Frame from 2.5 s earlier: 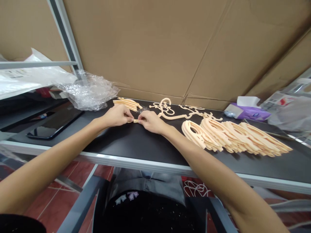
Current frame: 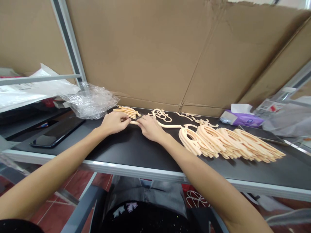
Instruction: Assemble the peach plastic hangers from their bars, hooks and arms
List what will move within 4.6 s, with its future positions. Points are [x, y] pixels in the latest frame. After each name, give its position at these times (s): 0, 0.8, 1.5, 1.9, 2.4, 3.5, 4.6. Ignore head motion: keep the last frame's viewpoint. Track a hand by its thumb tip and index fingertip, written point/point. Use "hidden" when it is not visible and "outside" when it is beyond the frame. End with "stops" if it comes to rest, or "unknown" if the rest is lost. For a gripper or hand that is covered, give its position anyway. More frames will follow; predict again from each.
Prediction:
peach folding plastic hanger: [156, 121] [150, 124] [147, 123] [144, 122] [138, 122] [131, 110] [134, 112]
left hand: [129, 120]/[129, 122] [127, 128]/[131, 128] [128, 127]/[130, 127] [130, 127]/[132, 127] [132, 126]/[132, 127] [130, 113]/[125, 113] [133, 116]/[129, 116]
right hand: [139, 124]/[136, 124] [146, 116]/[145, 119] [156, 127]/[154, 126] [153, 127]/[151, 128] [144, 126]/[142, 129] [142, 118]/[144, 118] [138, 119]/[139, 119]

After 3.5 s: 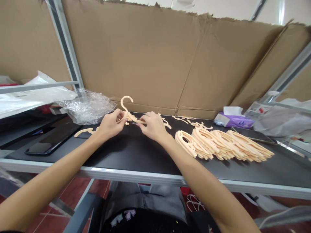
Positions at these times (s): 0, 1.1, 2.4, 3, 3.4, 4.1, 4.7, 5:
peach folding plastic hanger: [128, 115] [131, 117] [146, 108] [142, 111] [138, 117] [145, 111] [141, 115] [140, 116]
left hand: [127, 118]/[123, 118] [130, 121]/[126, 121] [119, 113]/[107, 102] [127, 123]/[129, 115] [123, 122]/[126, 116] [138, 129]/[135, 132] [141, 132]/[137, 133] [137, 131]/[136, 132]
right hand: [139, 123]/[141, 123] [135, 123]/[136, 123] [148, 114]/[146, 117] [146, 117]/[144, 120] [139, 124]/[140, 128] [140, 116]/[140, 120] [136, 117]/[135, 122] [134, 120]/[134, 122]

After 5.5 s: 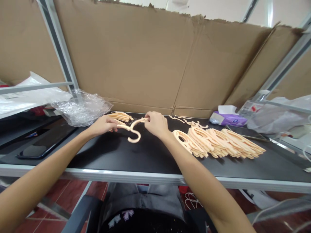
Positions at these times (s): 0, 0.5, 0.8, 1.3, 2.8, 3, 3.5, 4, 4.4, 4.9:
peach folding plastic hanger: [132, 127] [132, 135] [132, 136] [134, 132] [140, 137] [140, 139] [149, 144] [161, 141] [190, 136] [187, 138]
left hand: [117, 127]/[118, 131] [119, 132]/[121, 134] [121, 133]/[122, 133] [125, 133]/[123, 133] [132, 139]/[135, 138] [135, 141]/[137, 141] [136, 138]/[139, 136] stops
right hand: [148, 121]/[144, 120] [146, 133]/[141, 132] [147, 144]/[142, 134] [147, 135]/[144, 132] [136, 137]/[141, 134] [133, 147]/[143, 140] [153, 154]/[152, 143] [167, 151]/[165, 137] [191, 144]/[196, 132] [186, 143]/[191, 132]

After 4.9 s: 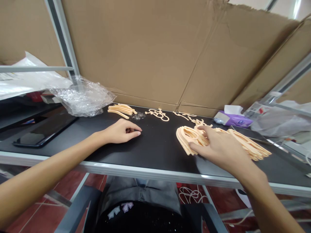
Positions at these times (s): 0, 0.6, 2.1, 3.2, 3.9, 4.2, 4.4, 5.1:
curved peach hanger bar: [119, 113] [119, 113] [130, 126] [129, 124] [129, 129] [129, 129] [127, 128] [137, 127]
peach hanger hook: hidden hidden [156, 115] [147, 114] [138, 116] [125, 103] [124, 108] [130, 103]
left hand: [139, 134]/[141, 132] [138, 133]/[141, 132] [135, 126]/[131, 127] [134, 122]/[132, 126] [134, 112]/[133, 121] [124, 103]/[125, 109] [125, 110]/[128, 107] [132, 115]/[129, 106]
right hand: [193, 141]/[198, 129] [190, 131]/[189, 124] [159, 122]/[157, 117] [152, 106]/[150, 109] [145, 109]/[142, 110] [137, 118]/[137, 120] [126, 130]/[124, 126] [132, 126]/[132, 128]

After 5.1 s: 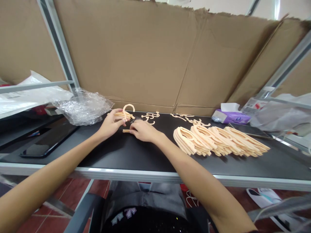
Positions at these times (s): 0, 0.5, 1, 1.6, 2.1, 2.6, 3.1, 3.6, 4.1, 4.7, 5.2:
curved peach hanger bar: [134, 131] [139, 125] [140, 125] [140, 126] stops
peach hanger hook: [126, 109] [124, 116] [124, 123] [128, 128] [124, 127] [124, 129] [124, 128] [124, 128] stops
left hand: [128, 120]/[126, 112] [131, 122]/[129, 119] [128, 124]/[128, 124] [127, 127]/[128, 127] [126, 127]/[127, 127] [127, 125]/[126, 128] [127, 125]/[127, 127] [126, 126]/[127, 128] [128, 125]/[128, 127] stops
right hand: [130, 131]/[130, 133] [137, 125]/[135, 127] [136, 124]/[134, 125] [137, 125]/[134, 126] [137, 125]/[135, 127] [137, 124]/[136, 127] [136, 124]/[135, 126] [135, 125]/[135, 128] [134, 125]/[135, 128] [136, 125]/[137, 129] [136, 126]/[137, 130]

